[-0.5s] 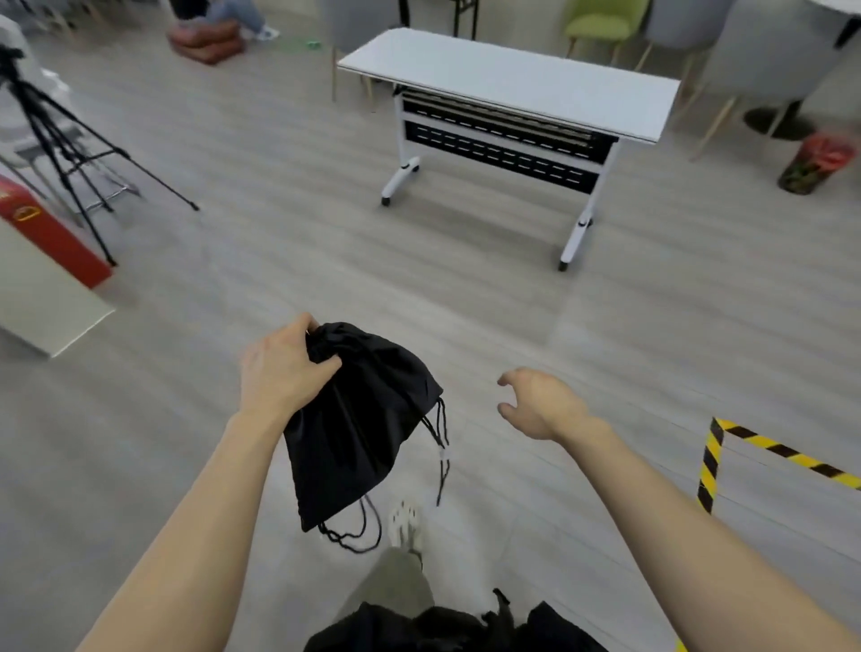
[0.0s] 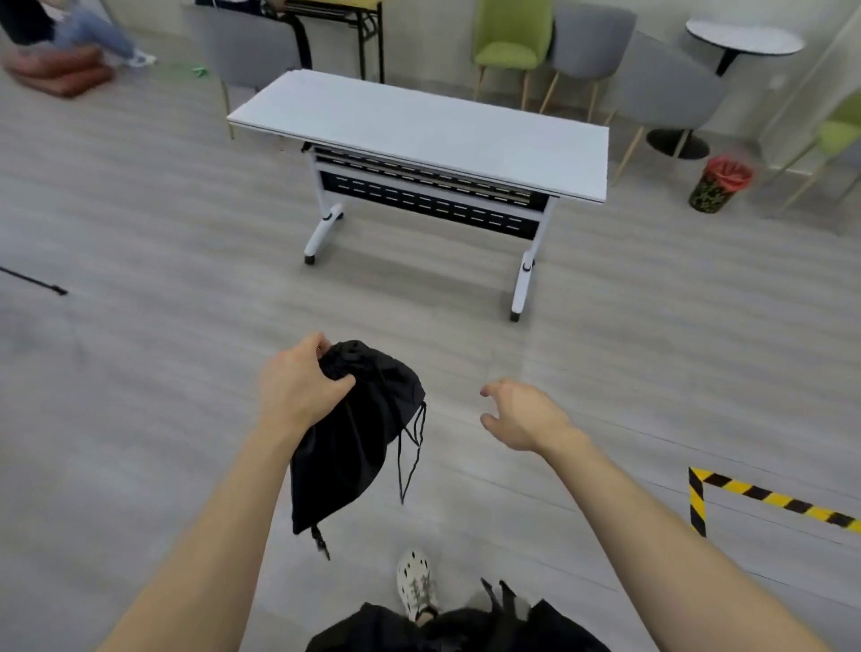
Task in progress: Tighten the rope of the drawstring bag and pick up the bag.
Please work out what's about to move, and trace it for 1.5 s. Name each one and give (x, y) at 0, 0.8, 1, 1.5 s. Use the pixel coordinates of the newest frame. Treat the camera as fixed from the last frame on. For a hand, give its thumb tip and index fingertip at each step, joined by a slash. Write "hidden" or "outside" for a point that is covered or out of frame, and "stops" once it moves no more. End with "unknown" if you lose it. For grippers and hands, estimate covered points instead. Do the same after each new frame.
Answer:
black drawstring bag: (347, 423) (307, 157) (282, 105) (241, 8)
left hand: (354, 378)/(332, 365) (313, 129)/(302, 121) (281, 67)/(270, 53) outside
right hand: (488, 413)/(488, 389) (382, 171)/(388, 170) (369, 137)/(375, 134) (339, 90)/(351, 90)

